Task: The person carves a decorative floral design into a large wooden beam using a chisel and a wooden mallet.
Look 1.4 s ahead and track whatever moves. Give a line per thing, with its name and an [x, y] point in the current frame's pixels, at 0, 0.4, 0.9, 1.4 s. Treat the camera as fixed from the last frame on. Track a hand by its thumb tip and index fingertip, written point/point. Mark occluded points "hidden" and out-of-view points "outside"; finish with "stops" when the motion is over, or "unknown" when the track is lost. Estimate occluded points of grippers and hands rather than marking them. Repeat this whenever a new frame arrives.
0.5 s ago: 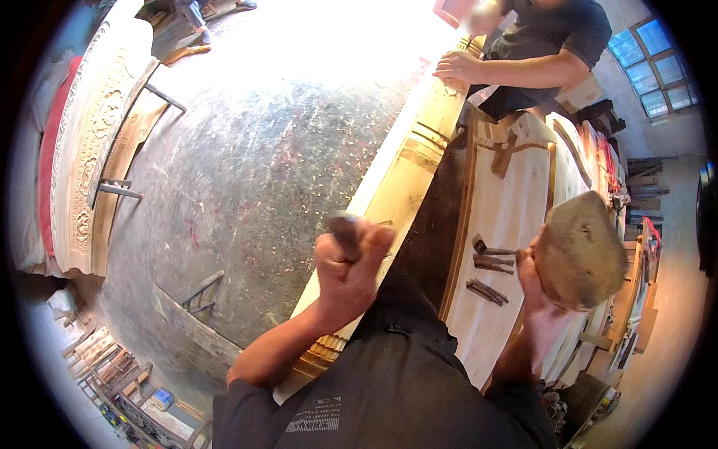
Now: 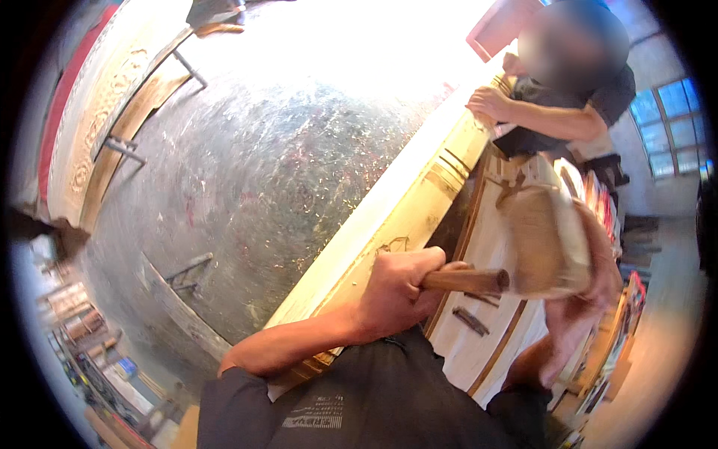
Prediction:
wooden-handled chisel: [440, 280] [401, 259] [273, 242] [274, 253]
wooden mallet: [545, 244] [624, 259] [474, 273] [425, 298]
left hand: [457, 269]/[427, 281] [427, 253]/[416, 265] [295, 211]/[298, 250] [303, 226]/[292, 256]
right hand: [553, 256]/[585, 212] [574, 250]/[603, 227] [449, 298]/[460, 280] [413, 321]/[423, 296]

